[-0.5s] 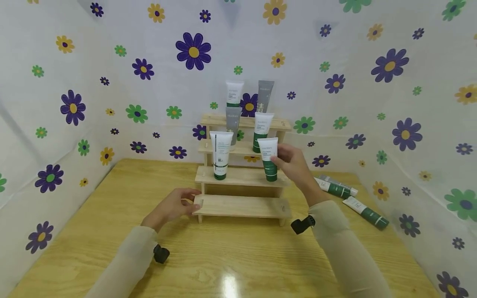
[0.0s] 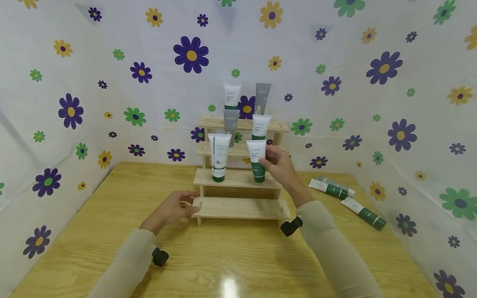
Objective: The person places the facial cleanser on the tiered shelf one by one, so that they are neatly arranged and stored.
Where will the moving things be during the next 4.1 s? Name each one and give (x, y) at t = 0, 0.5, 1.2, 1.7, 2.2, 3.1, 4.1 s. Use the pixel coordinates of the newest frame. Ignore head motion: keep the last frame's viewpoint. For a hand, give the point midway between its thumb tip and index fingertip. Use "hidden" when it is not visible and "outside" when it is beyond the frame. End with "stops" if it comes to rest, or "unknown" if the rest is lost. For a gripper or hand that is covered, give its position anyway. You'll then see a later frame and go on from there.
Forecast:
white and green cleanser tube: (257, 161) (252, 161) (246, 163) stops
right hand: (260, 153) (254, 154) (249, 156) (249, 156) (249, 157) (278, 160) (327, 179)

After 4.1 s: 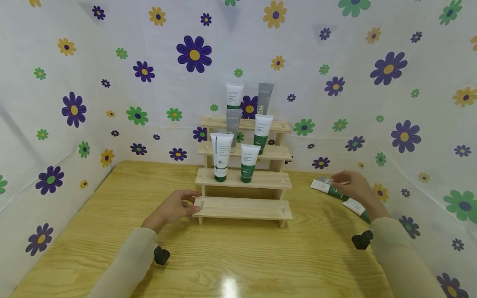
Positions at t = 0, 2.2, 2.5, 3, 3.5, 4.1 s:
white and green cleanser tube: (361, 211) (358, 215) (348, 203) (327, 187) (314, 177) (302, 169)
right hand: (329, 180) (356, 211) (346, 201) (327, 186) (314, 177) (301, 169)

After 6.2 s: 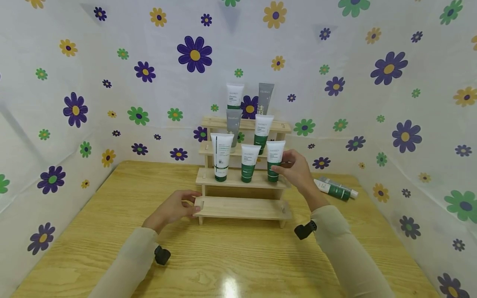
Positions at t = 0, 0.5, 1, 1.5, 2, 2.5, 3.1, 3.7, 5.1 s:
white and green cleanser tube: (332, 190) (332, 190) (332, 190) (332, 190) (332, 190) (332, 190) (332, 190) (324, 188) (325, 196)
right hand: (276, 161) (277, 162) (277, 164) (276, 164) (292, 164) (311, 171) (323, 183) (329, 187) (328, 196)

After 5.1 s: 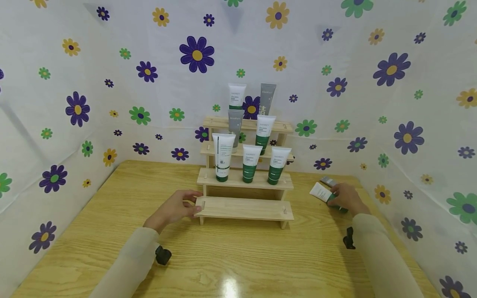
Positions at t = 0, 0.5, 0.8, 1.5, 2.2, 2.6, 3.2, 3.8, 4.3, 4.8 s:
white and green cleanser tube: (329, 197) (329, 196) (327, 188) (321, 186) (314, 185) (308, 186) (301, 187) (286, 188) (274, 188) (262, 189)
right hand: (329, 197) (329, 196) (326, 189) (320, 187) (313, 186) (309, 187) (301, 189) (288, 188) (276, 189) (264, 190)

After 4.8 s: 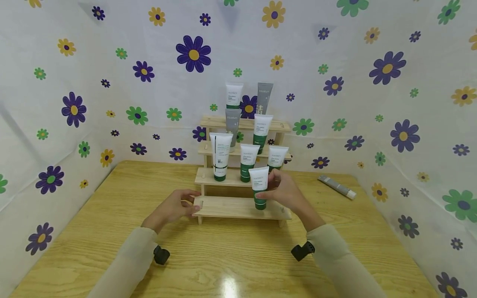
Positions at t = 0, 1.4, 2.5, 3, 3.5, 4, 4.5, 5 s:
white and green cleanser tube: (259, 188) (235, 191) stops
right hand: (262, 189) (238, 192) (235, 193) (235, 193) (256, 191) (296, 186) (330, 184) (340, 189)

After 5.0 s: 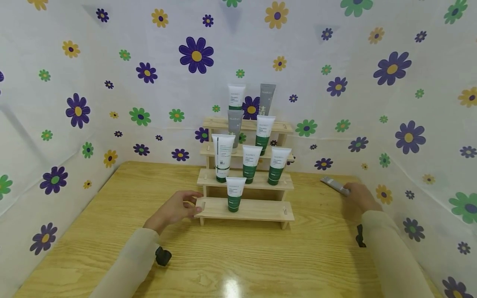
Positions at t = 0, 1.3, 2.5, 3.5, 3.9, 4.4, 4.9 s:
gray cleanser tube with white cap: (338, 187) (332, 193) (317, 185) (301, 186) (294, 189) (286, 192) (278, 193)
right hand: (344, 191) (337, 198) (319, 189) (302, 190) (296, 193) (287, 194) (280, 193)

